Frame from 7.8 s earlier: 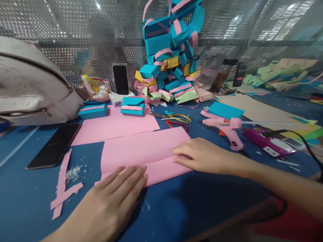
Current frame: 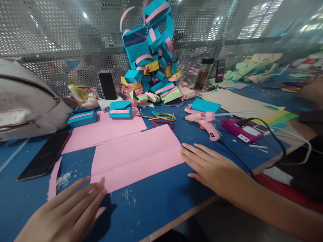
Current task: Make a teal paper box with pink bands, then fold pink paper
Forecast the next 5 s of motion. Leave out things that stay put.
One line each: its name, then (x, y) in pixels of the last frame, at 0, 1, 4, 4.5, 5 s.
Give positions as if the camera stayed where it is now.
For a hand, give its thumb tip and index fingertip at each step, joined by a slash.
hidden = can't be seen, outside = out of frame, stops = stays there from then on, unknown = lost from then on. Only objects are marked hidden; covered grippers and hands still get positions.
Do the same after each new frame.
creased pink paper sheet: (137, 159) (136, 159) (137, 158) (136, 158) (148, 202)
left hand: (98, 211)/(111, 196) (114, 209)/(126, 186) (122, 186)/(134, 174) (131, 176)/(136, 172) (118, 173)/(131, 157)
right hand: (186, 171)/(180, 155) (169, 220)/(151, 182) unknown

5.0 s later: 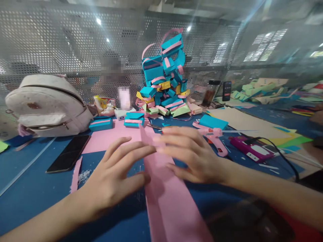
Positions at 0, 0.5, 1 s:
creased pink paper sheet: (169, 192) (143, 190) (153, 183)
left hand: (144, 167)/(155, 156) (136, 151)/(144, 144) (135, 164)/(131, 167)
right hand: (162, 161)/(151, 143) (160, 147)/(161, 147) (164, 154)/(162, 155)

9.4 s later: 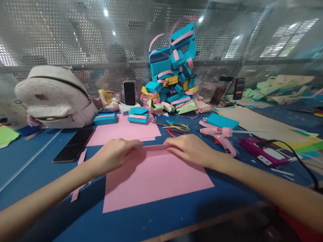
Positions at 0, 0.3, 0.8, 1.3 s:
creased pink paper sheet: (156, 173) (163, 167) (156, 160) (155, 155)
left hand: (135, 149)/(142, 147) (142, 166)/(154, 153) (139, 176)/(151, 171) (142, 162)/(150, 161)
right hand: (169, 149)/(167, 149) (171, 145)/(172, 145) (169, 142)/(166, 143) (169, 159)/(170, 163)

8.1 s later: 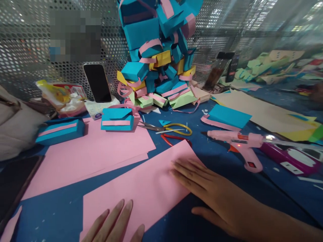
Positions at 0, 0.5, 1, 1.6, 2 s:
creased pink paper sheet: (143, 189) (143, 196) (145, 195) (151, 195) (153, 183)
right hand: (190, 205)/(171, 173) (190, 204)/(171, 176) (192, 208)/(172, 179) (191, 212)/(172, 180) (195, 206)/(174, 176)

